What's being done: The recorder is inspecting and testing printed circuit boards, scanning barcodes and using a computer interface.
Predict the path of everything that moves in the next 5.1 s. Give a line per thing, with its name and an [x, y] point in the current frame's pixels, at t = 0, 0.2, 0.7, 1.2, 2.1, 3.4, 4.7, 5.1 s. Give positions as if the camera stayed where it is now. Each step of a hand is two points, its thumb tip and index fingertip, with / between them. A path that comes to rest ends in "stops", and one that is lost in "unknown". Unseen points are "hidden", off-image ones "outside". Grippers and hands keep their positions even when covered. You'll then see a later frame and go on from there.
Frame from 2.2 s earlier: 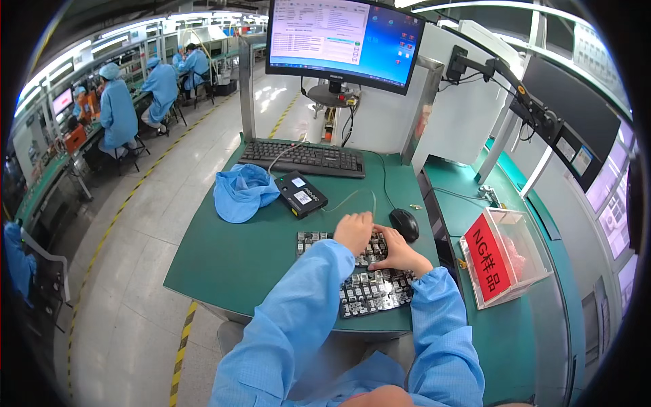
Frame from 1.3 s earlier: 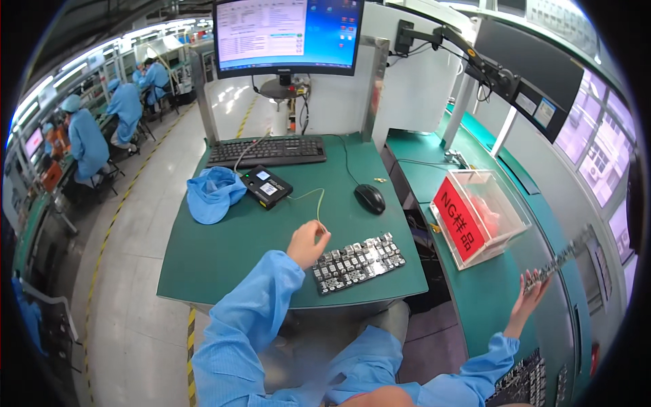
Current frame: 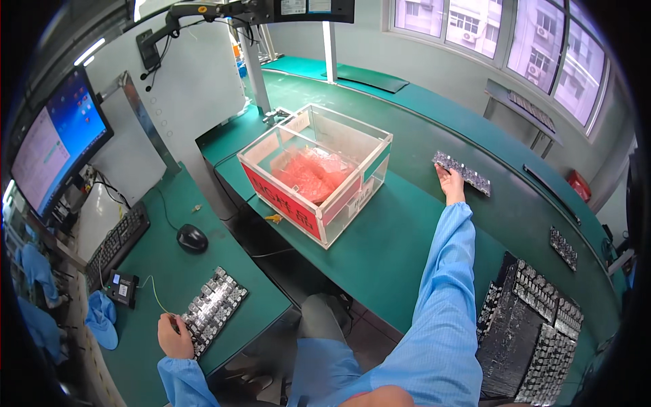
circuit board panel with metal connectors: [463, 173] [461, 171] [332, 237] stops
circuit board panel with metal connectors: [211, 310] [211, 310] [211, 310] [201, 309] [173, 298] stops
black wired computer mouse: [192, 238] [192, 238] [192, 238] [192, 238] [191, 238] [199, 230] [211, 226] [202, 227]
left hand: [176, 318]/[174, 321] [177, 319]/[175, 321] [182, 312]/[178, 313] [165, 319]/[163, 321] [156, 306]/[153, 308] stops
right hand: [450, 167]/[442, 164] [445, 167]/[436, 165] [454, 124]/[447, 134] [215, 325]/[191, 303] [190, 245]/[181, 232] [196, 238]/[184, 225] [211, 193]/[211, 198] [190, 232]/[189, 220]

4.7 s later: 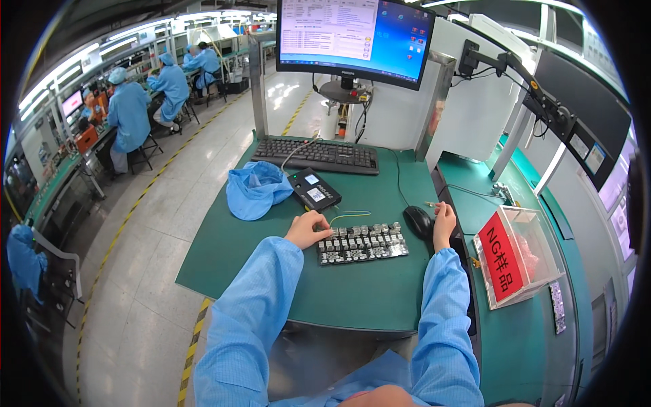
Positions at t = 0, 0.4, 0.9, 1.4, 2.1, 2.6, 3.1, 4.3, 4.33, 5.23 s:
right hand: [443, 203]/[436, 206] [413, 214]/[419, 206] [409, 219]/[415, 207] stops

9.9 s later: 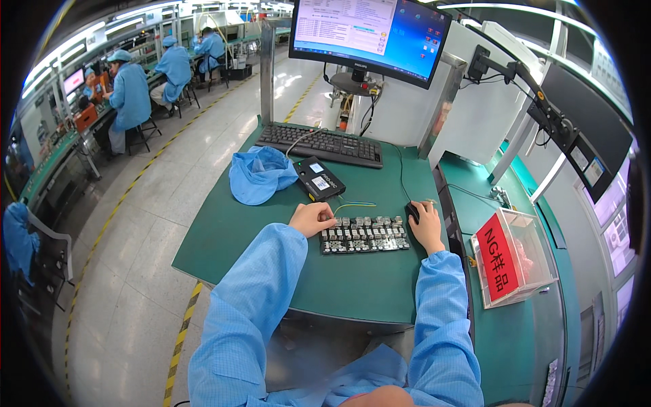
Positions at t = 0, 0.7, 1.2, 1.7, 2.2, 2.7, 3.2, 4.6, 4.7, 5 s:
thin yellow-green test probe cable: [349, 205] [349, 205] [348, 204] [348, 205] [349, 205] [349, 205] [350, 205] [359, 200] [367, 193] [365, 200]
left hand: [335, 223]/[327, 221] [334, 224]/[328, 220] [335, 224]/[328, 220] [335, 224]/[328, 220] [335, 223]/[328, 219] [335, 223]/[328, 219] [334, 223]/[326, 220] [344, 218]/[338, 215] [353, 216]/[347, 214] [352, 218]/[345, 215]

